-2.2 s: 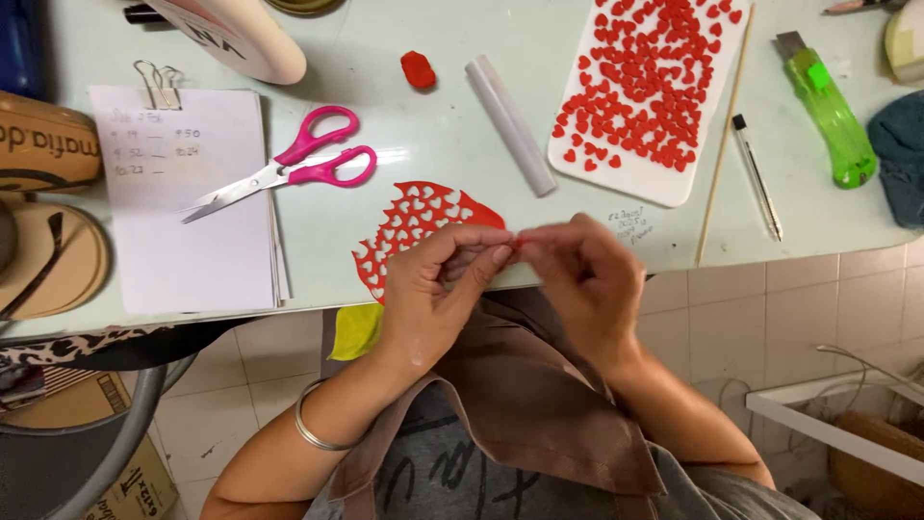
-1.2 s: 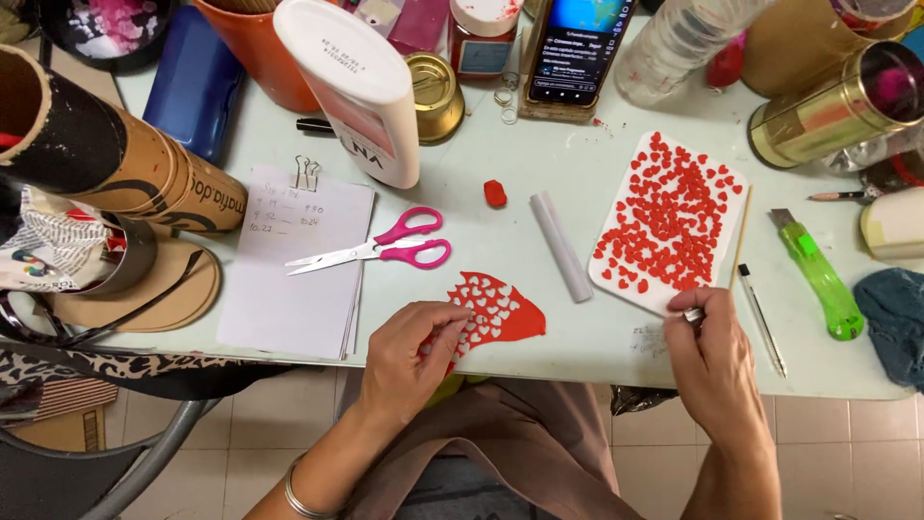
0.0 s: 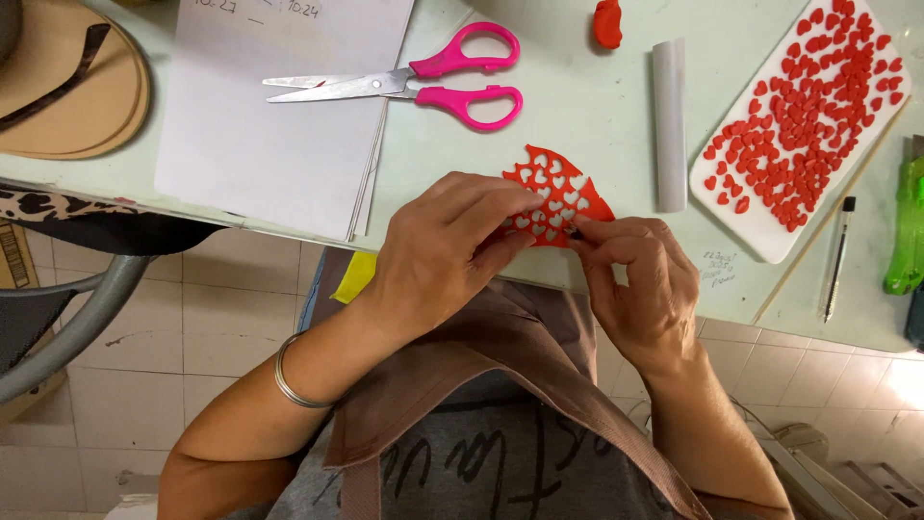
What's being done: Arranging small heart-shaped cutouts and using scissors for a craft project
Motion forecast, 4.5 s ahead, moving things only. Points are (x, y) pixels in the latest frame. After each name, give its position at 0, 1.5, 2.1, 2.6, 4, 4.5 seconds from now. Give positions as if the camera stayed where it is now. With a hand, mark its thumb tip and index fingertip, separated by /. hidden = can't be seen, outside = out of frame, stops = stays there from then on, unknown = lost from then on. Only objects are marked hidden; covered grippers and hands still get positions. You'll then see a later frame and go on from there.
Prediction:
red clay sheet with heart holes: (552, 196) (557, 203) (554, 202) (554, 200) (529, 199) (529, 199)
small metal heart cutter: (573, 233) (587, 251) (579, 247) (577, 245) hidden (628, 271)
left hand: (527, 230)/(531, 197) (549, 247)/(548, 218) (545, 245)/(543, 219) (545, 243)/(543, 218) (615, 305)/(634, 279) (606, 285)/(618, 264)
right hand: (580, 237)/(603, 256) (595, 255)/(606, 261) (581, 252)/(608, 264) (582, 250)/(593, 266) (629, 284)/(649, 277) (647, 277)/(624, 250)

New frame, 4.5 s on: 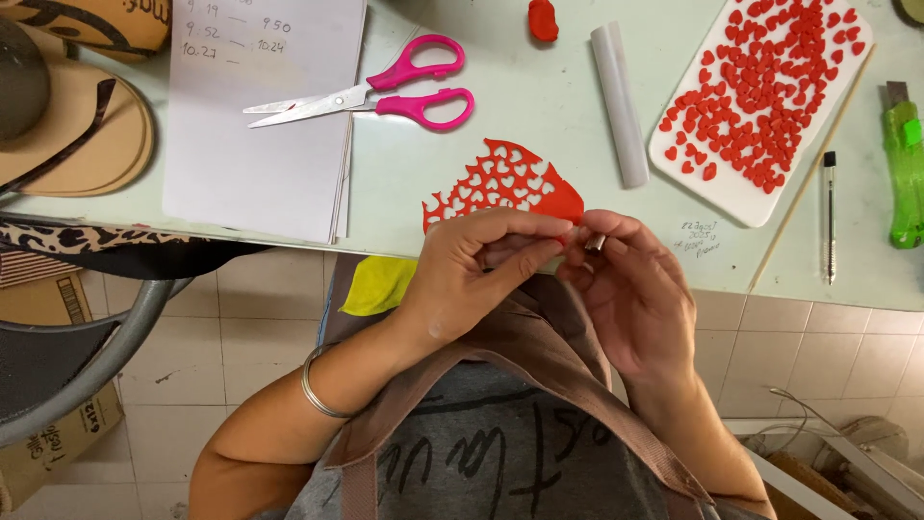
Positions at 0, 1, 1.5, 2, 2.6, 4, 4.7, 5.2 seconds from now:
red clay sheet with heart holes: (502, 188) (502, 188) (519, 194) (513, 194) (499, 197) (476, 203) (466, 201) (460, 202)
small metal heart cutter: (595, 243) (771, 222) hidden hidden hidden hidden hidden (794, 209)
small red clay heart: (572, 235) (718, 186) (719, 180) (719, 180) (719, 180) (719, 180) hidden hidden
small red clay heart: hidden hidden hidden hidden hidden (561, 189) (669, 180) (738, 174)
left hand: (562, 252)/(571, 230) (532, 216)/(529, 186) (516, 199)/(512, 150) (538, 197)/(529, 133) (529, 186)/(524, 193) (518, 185)/(515, 164) (512, 174)/(510, 153) (507, 176)/(506, 156)
right hand: (613, 245)/(589, 223) (730, 190)/(729, 194) (631, 212)/(638, 203) (576, 205)/(578, 205) (579, 214)/(572, 187) (607, 202)/(610, 190) (634, 179)/(634, 180) (741, 173)/(741, 173)

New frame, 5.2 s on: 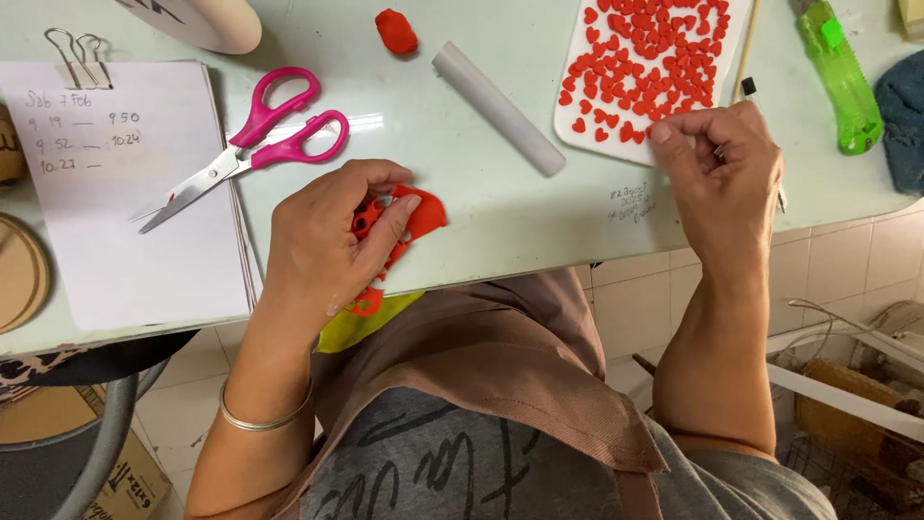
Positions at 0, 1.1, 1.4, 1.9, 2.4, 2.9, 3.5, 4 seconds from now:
red clay sheet with heart holes: (393, 224) (393, 219) (393, 219) (392, 220) (391, 220) (375, 227) (354, 239) (329, 252)
small metal heart cutter: (719, 152) (712, 134) (711, 132) (710, 144) (709, 156) (708, 169) (528, 195) (379, 216)
left hand: (407, 201)/(402, 180) (408, 198)/(402, 177) (408, 196)/(403, 179) (407, 196)/(403, 178) (406, 196)/(401, 179) (382, 190)/(373, 164) (342, 217)/(344, 198) (322, 233)/(324, 210)
right hand: (658, 127)/(659, 127) (654, 118)/(654, 122) (654, 115)/(656, 123) (647, 117)/(650, 110) (622, 136)/(635, 130) (678, 172)/(679, 143) (455, 216)/(444, 206) (401, 208)/(397, 215)

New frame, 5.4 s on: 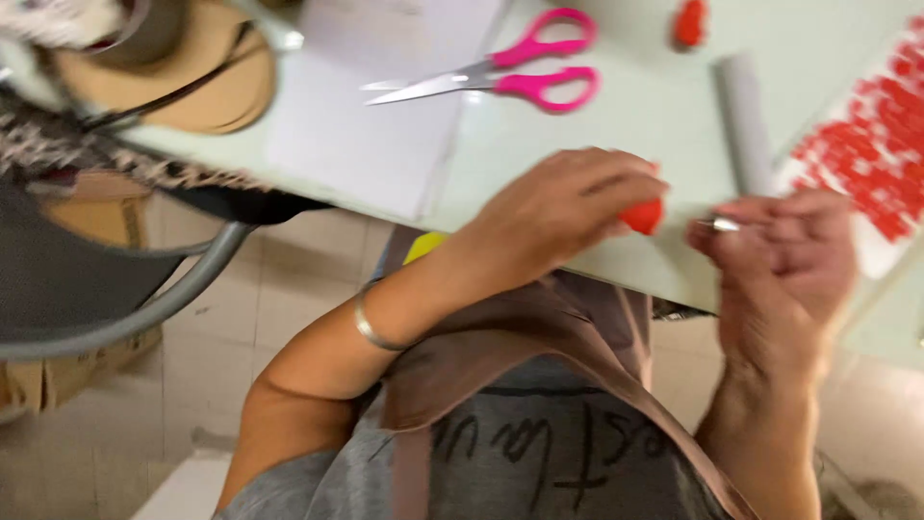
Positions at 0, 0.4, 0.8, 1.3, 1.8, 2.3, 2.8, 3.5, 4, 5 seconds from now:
red clay sheet with heart holes: (635, 211) (658, 181) (628, 206) (612, 205) (613, 206) (654, 214) (638, 212) (640, 200) (632, 196) (650, 194)
small metal heart cutter: (720, 225) (702, 233) (668, 232) (635, 219) (638, 216) (693, 220) (718, 221) (656, 205) (647, 198) (674, 229)
left hand: (628, 223)/(661, 193) (688, 258)/(720, 209) (600, 213)/(626, 182) (589, 208)/(615, 179) (590, 212)/(614, 178) (641, 247)/(659, 179) (618, 224)/(619, 198) (611, 194)/(625, 182) (604, 195)/(620, 181) (662, 256)/(683, 211)
right hand: (724, 238)/(780, 213) (713, 244)/(752, 222) (673, 242)/(720, 241) (644, 227)/(665, 221) (644, 223)/(664, 215) (694, 234)/(732, 220) (715, 231)/(746, 209) (662, 209)/(687, 204) (647, 205)/(666, 204) (684, 241)/(729, 211)

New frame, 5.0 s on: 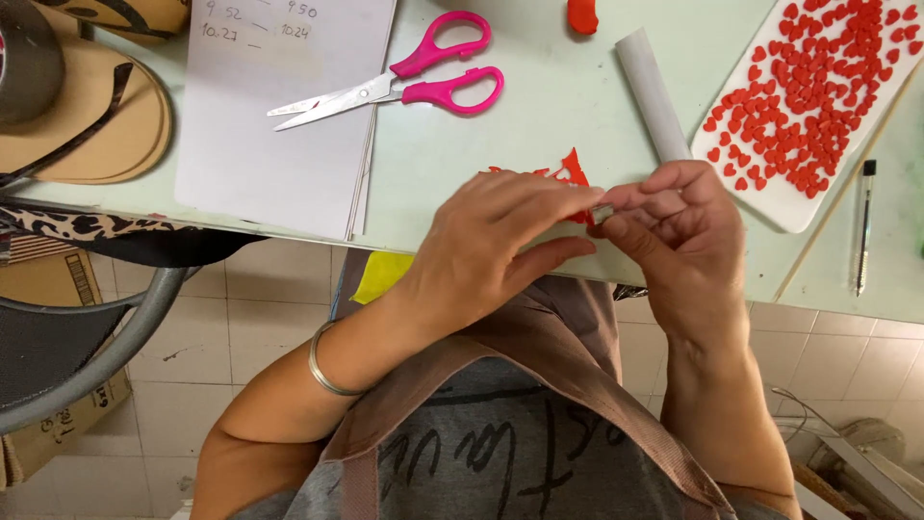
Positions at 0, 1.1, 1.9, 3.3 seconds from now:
small metal heart cutter: (601, 214) (604, 220) (604, 234) hidden
left hand: (588, 243)/(595, 198) (586, 242)/(587, 219) (576, 230)/(579, 212) (586, 243)/(592, 223)
right hand: (611, 224)/(648, 190) (610, 234)/(660, 214) (613, 246)/(660, 247) (597, 241)/(599, 233)

